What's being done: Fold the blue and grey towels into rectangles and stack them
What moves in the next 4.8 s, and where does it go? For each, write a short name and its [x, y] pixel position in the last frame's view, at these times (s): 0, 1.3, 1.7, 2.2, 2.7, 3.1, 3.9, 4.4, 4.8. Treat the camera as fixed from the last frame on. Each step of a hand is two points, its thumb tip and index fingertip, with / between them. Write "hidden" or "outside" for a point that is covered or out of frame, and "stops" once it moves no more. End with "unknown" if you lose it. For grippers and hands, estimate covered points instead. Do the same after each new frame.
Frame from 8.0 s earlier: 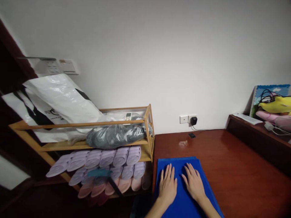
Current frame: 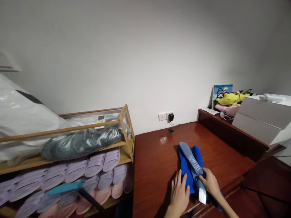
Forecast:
blue towel: [186, 171] [159, 190] [160, 205] [151, 198] [175, 196] [173, 200] [186, 183] [188, 173] [182, 182]
grey towel with lettering: [194, 165] [196, 143] stops
left hand: [186, 188]/[186, 175] [148, 217]/[151, 199] [144, 206]/[145, 196] [163, 211]/[166, 205] [176, 202]/[179, 185] [156, 202]/[161, 195] [180, 189]/[177, 175] [181, 185]/[180, 172] [146, 217]/[152, 194]
right hand: [201, 176]/[200, 169] [184, 184]/[173, 172] [179, 182]/[172, 171] [165, 177]/[164, 171] [173, 185]/[173, 172] [181, 184]/[181, 171] [191, 167]/[194, 159] [197, 159]/[199, 152] [199, 163]/[200, 155]

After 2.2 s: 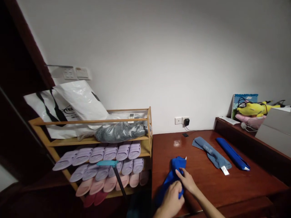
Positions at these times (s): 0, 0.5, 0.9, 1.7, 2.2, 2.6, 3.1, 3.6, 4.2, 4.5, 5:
blue towel: [172, 180] [192, 185] [189, 188] [200, 180] [203, 174] [196, 180] [198, 181] [198, 184] [198, 186] [196, 179] [197, 169]
left hand: [179, 198]/[182, 194] [191, 195]/[193, 182] [173, 190]/[177, 186] [194, 185]/[192, 173] [195, 183]/[194, 171] [163, 202]/[168, 185] [184, 186]/[182, 172] [158, 196]/[163, 179] [166, 188]/[166, 175] [169, 187]/[169, 174] [176, 176]/[175, 165]
right hand: [180, 172]/[180, 168] [188, 180]/[188, 170] [195, 183]/[196, 172] [206, 171]/[209, 164] [212, 165]/[215, 159] [214, 169]/[215, 161] [203, 179]/[206, 169] [212, 178]/[213, 168] [223, 182]/[222, 175] [216, 173]/[216, 164] [217, 161]/[219, 155]

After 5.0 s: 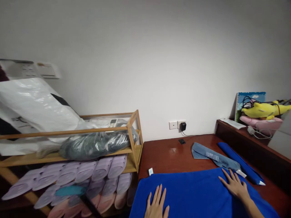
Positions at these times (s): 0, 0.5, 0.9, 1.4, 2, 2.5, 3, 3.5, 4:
left hand: [166, 206]/[166, 189] [167, 209]/[165, 191] [154, 192]/[154, 179] unknown
right hand: [221, 178]/[224, 169] [216, 199]/[214, 183] [227, 209]/[225, 191] [227, 176]/[228, 170] unknown

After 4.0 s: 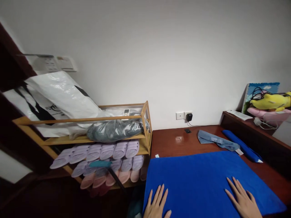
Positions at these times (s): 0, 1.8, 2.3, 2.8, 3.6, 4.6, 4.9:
blue towel: [202, 185] [202, 185] [202, 180] [199, 182] [176, 166] [179, 216] [176, 203]
left hand: [168, 210]/[168, 190] [169, 169]/[170, 162] [195, 156]/[192, 153] [187, 146]/[186, 149] [144, 147]/[145, 140] [106, 213]/[100, 212] [133, 185]/[130, 183]

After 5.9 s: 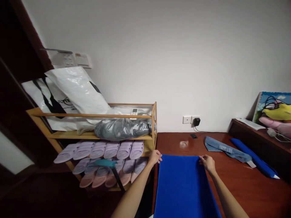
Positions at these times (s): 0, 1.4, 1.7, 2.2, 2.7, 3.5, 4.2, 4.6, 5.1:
blue towel: [184, 187] [185, 197] [185, 197] [185, 197] [185, 197] [185, 189] [181, 180] [182, 176] [177, 160]
left hand: [163, 154]/[162, 153] outside/[175, 205] outside outside outside [178, 208]/[178, 187] outside/[181, 193] [179, 210]/[175, 188] [173, 183]/[171, 168]
right hand: [200, 154]/[200, 157] [199, 217]/[196, 196] outside/[201, 203] outside/[204, 205] outside/[203, 203] [197, 202]/[195, 186] [196, 203]/[195, 185] [192, 206]/[193, 188] [184, 180]/[186, 168]

